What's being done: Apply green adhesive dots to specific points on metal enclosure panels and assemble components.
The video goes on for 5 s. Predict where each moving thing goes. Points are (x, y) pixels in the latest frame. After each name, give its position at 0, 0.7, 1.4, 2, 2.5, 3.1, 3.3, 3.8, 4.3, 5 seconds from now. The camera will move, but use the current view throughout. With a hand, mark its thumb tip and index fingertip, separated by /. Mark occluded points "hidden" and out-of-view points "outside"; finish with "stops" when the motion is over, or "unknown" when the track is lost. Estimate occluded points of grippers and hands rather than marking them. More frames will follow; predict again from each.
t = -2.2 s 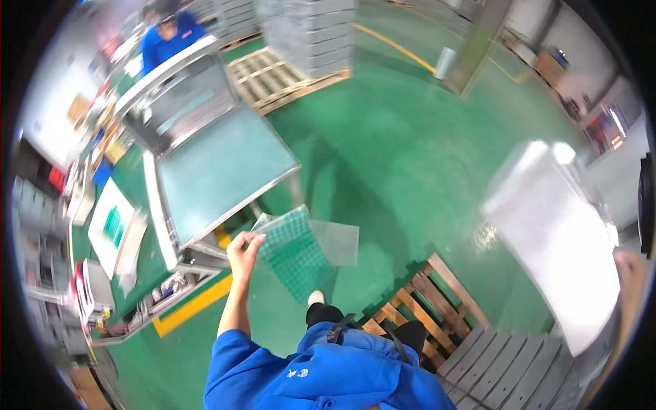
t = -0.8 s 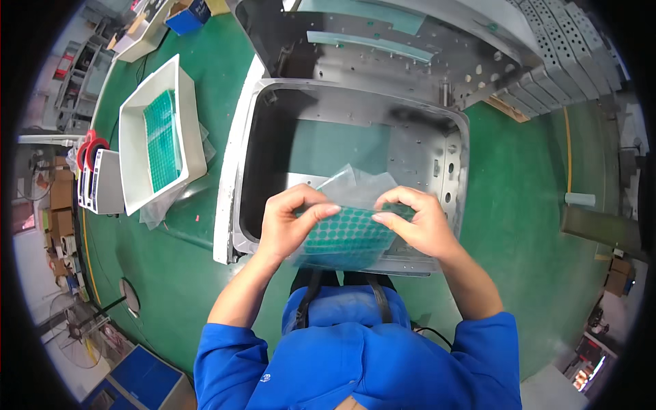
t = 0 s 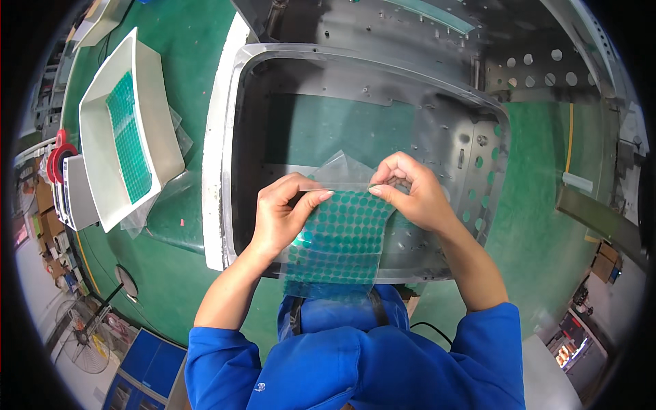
clear sheets of green adhesive dots: (338, 231) (342, 231) (344, 228) (344, 226) (347, 234) (358, 231) (356, 233) (358, 234) (358, 235) (334, 297)
left hand: (327, 195)/(322, 192) (330, 200)/(324, 199) (333, 196)/(327, 196) (329, 192)/(323, 194) (325, 194)/(319, 192) (331, 194)/(324, 196) (327, 197)/(321, 199) (331, 196)/(324, 200) (332, 196)/(324, 199) (296, 280)/(285, 280)
right hand: (376, 190)/(376, 181) (376, 98)/(376, 96) (375, 99)/(374, 99) (374, 103)/(373, 93) (390, 184)/(385, 176) (429, 153)/(429, 151) (424, 152)/(425, 150) (425, 150)/(425, 149) (425, 150)/(426, 149) (383, 262)/(377, 246)

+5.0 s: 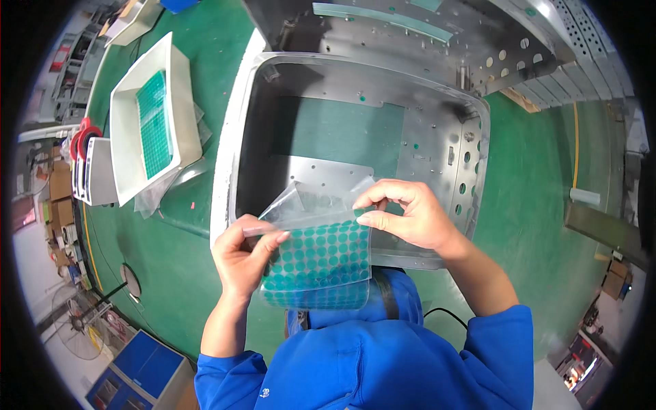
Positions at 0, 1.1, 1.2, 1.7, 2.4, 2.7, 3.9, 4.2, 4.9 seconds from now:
clear sheets of green adhesive dots: (318, 253) (290, 303) (270, 313) (281, 308) (292, 301) (292, 301) (308, 301) stops
left hand: (284, 234)/(274, 232) (260, 291)/(256, 289) (248, 296)/(245, 295) (258, 297)/(254, 296) (265, 292)/(260, 290) (262, 291)/(255, 288) (275, 287)/(268, 284) stops
right hand: (365, 222)/(359, 207) (351, 218)/(351, 216) (364, 183)/(364, 181) (362, 170)/(361, 170) (360, 171)/(360, 168) (360, 164)/(363, 157) (369, 188)/(370, 186) stops

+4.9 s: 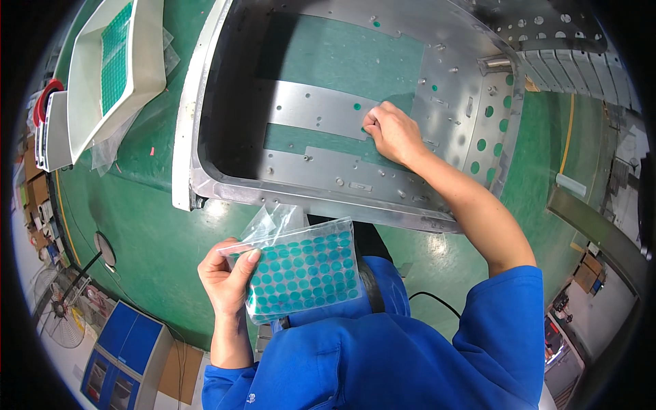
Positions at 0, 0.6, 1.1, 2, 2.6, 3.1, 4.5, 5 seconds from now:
clear sheets of green adhesive dots: (302, 270) (295, 272) (289, 279) (279, 274) (276, 267) (268, 274) (273, 270) (267, 272)
left hand: (257, 252)/(248, 248) (246, 258)/(237, 253) (259, 269)/(248, 268) (246, 258)/(238, 258) (240, 251)/(228, 254) (225, 267)/(215, 268) (230, 265)/(220, 263) (223, 270)/(212, 270)
right hand: (371, 129)/(371, 128) (374, 113)/(380, 105) (307, 253)/(304, 245) (335, 230)/(329, 228) (329, 219)/(332, 216) (322, 157)/(322, 156) (320, 158)/(320, 154) (317, 150)/(316, 139)

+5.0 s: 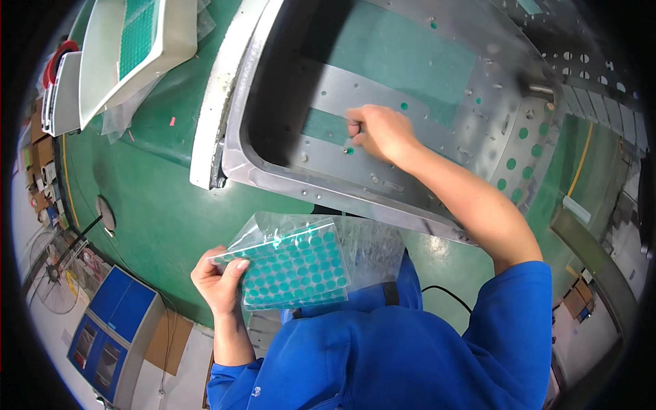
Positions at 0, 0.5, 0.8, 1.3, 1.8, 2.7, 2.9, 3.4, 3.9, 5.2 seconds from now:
clear sheets of green adhesive dots: (293, 265) (298, 258) (301, 243) (294, 226) (277, 246) (248, 247) (250, 248) (254, 246) (268, 251) (337, 322)
left hand: (246, 260)/(234, 258) (248, 236)/(236, 243) (248, 224)/(232, 228) (235, 210)/(223, 212) (228, 236)/(218, 244) (208, 245)/(203, 247) (210, 243)/(205, 245) (212, 242)/(208, 244) (212, 243)/(201, 246) (312, 316)/(332, 323)
right hand: (356, 143)/(357, 132) (350, 214)/(340, 196) (351, 187)/(344, 177) (342, 163)/(342, 154) (333, 23)/(337, 23) (321, 24)/(321, 23) (320, 25)/(323, 23) (333, 20)/(329, 17) (323, 78)/(310, 56) (357, 321)/(360, 319)

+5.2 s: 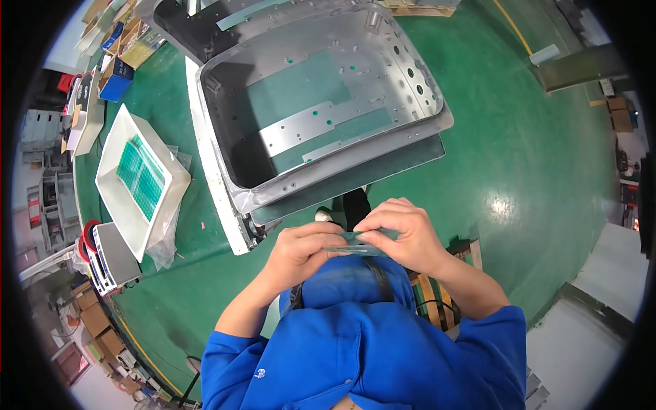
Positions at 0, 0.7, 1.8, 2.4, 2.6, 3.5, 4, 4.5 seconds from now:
clear sheets of green adhesive dots: (351, 244) (347, 156) (327, 62) (326, 62) (324, 63) (308, 54) (275, 70) (253, 70)
left hand: (335, 256)/(344, 245) (311, 153)/(319, 138) (297, 76)/(300, 62) (298, 76)/(300, 64) (298, 77)/(300, 65) (286, 76)/(288, 58) (265, 83)/(265, 71) (251, 96)/(253, 76)
right hand: (366, 235)/(362, 229) (365, 103)/(368, 99) (349, 19)/(348, 13) (343, 7)/(341, 5) outside (311, 12)/(304, 12) (298, 52)/(289, 48) (269, 58)/(261, 53)

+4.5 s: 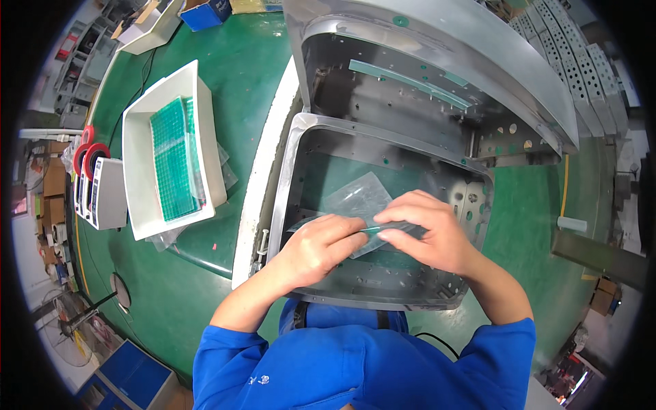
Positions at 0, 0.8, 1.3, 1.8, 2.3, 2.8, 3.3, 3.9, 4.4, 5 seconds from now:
gray metal enclosure shell: (379, 215) (379, 215) (379, 215) (379, 215) (379, 215) (379, 215) (379, 215) (389, 251) (417, 179) (373, 236)
clear sheets of green adhesive dots: (367, 228) (364, 173) (360, 186) (360, 193) (361, 192) (366, 198) (336, 294) (194, 343) (296, 184) (328, 185)
left hand: (348, 249)/(364, 236) (350, 191)/(368, 173) (345, 193)/(349, 184) (345, 205)/(349, 195) (345, 205)/(350, 195) (343, 213)/(349, 203) (291, 313)/(291, 307) (152, 333)/(156, 331) (221, 150)/(230, 141) (266, 167)/(265, 162)
right hand: (390, 235)/(387, 221) (382, 168)/(380, 162) (366, 127)/(368, 124) (363, 133)/(364, 130) (363, 133)/(364, 131) (358, 130)/(359, 126) (350, 128)/(354, 126) (376, 335)/(390, 326) (533, 244)/(522, 225) (484, 224)/(464, 221)

